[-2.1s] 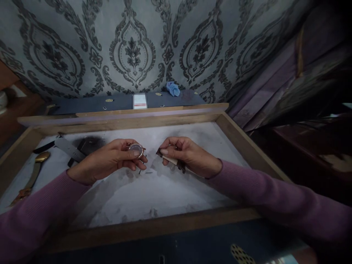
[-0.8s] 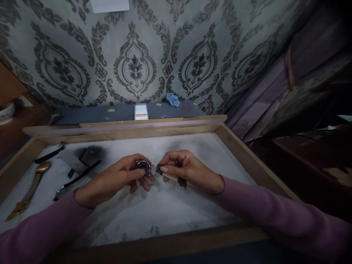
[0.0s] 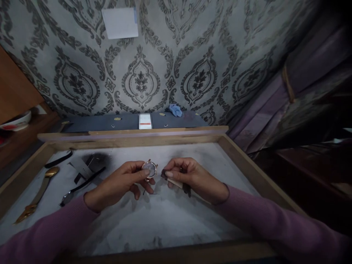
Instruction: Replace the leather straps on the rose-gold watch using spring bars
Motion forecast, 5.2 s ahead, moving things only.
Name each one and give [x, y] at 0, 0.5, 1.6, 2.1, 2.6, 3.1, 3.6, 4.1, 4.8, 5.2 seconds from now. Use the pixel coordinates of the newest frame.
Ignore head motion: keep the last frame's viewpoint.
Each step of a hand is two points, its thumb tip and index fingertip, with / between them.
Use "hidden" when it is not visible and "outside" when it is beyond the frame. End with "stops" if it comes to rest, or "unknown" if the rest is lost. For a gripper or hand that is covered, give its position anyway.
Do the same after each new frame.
left hand: [157, 171]/[155, 177] [155, 170]/[151, 181] [157, 176]/[154, 181] [156, 177]/[155, 181] [157, 178]/[155, 182] stops
right hand: [163, 172]/[165, 174] [162, 173]/[164, 175] [163, 176]/[164, 178] [163, 176]/[164, 177] [163, 178]/[163, 178] [163, 177]/[163, 178] [162, 178]/[163, 179] [162, 179]/[160, 181] [161, 184]/[165, 180] [161, 183]/[163, 183]

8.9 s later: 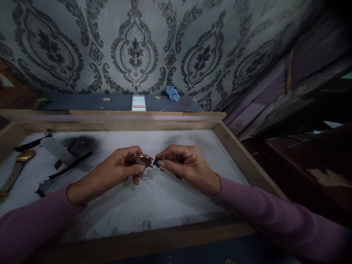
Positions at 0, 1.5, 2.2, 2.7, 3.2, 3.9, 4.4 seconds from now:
brown leather strap with beige lining: [167, 168] [163, 170] [164, 171] [161, 171] stops
left hand: [150, 168]/[144, 169] [153, 171]/[149, 173] [154, 168]/[149, 177] [152, 170]/[146, 177] stops
right hand: [157, 164]/[156, 162] [153, 169]/[153, 168] [151, 170]/[157, 161] [148, 170]/[154, 160] [159, 161]/[151, 160] [157, 158]/[159, 162] [155, 160]/[159, 165]

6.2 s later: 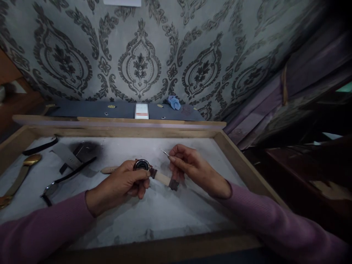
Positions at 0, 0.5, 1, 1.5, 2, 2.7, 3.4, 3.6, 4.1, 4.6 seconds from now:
brown leather strap with beige lining: [163, 178] [162, 177] [161, 177] [161, 177] [161, 176] [161, 178] [162, 176] [161, 178] [160, 176] [157, 173]
thin metal spring bar tool: [168, 155] [162, 170] [161, 170] [161, 170] [160, 170] [160, 171] [160, 170] [159, 170] [159, 170] [157, 168]
left hand: [152, 175]/[147, 185] [153, 173]/[148, 183] [152, 172]/[146, 181] [152, 173]/[147, 183] [151, 174]/[146, 181] [151, 174]/[145, 180] [155, 169]/[150, 182] [154, 169]/[149, 181] [154, 169]/[148, 180] [152, 166]/[147, 177]
right hand: [166, 157]/[171, 160] [164, 171]/[159, 177] [163, 173]/[156, 177] [162, 171]/[160, 181] [162, 171]/[160, 181] [162, 172]/[159, 181] [163, 173]/[153, 177] [162, 172]/[153, 178] [159, 173]/[152, 177] [157, 170]/[149, 168]

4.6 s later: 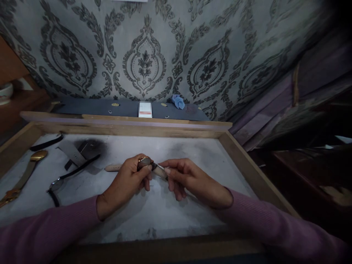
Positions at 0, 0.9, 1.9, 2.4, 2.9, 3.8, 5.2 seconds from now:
right hand: [161, 169]/[153, 167] [160, 169]/[150, 175] [160, 169]/[151, 176] [161, 168]/[150, 174] [161, 167]/[152, 173] stops

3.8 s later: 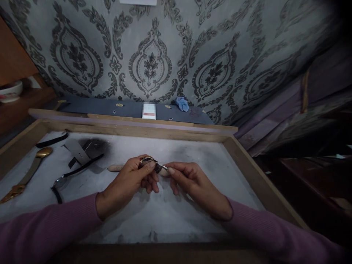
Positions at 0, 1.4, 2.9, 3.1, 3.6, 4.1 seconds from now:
left hand: [158, 160]/[157, 175] [159, 160]/[157, 176] [155, 160]/[156, 169] stops
right hand: [165, 169]/[155, 174] [166, 169]/[154, 173] [162, 168]/[158, 179] [163, 169]/[158, 180] [163, 169]/[160, 181] [164, 169]/[157, 178]

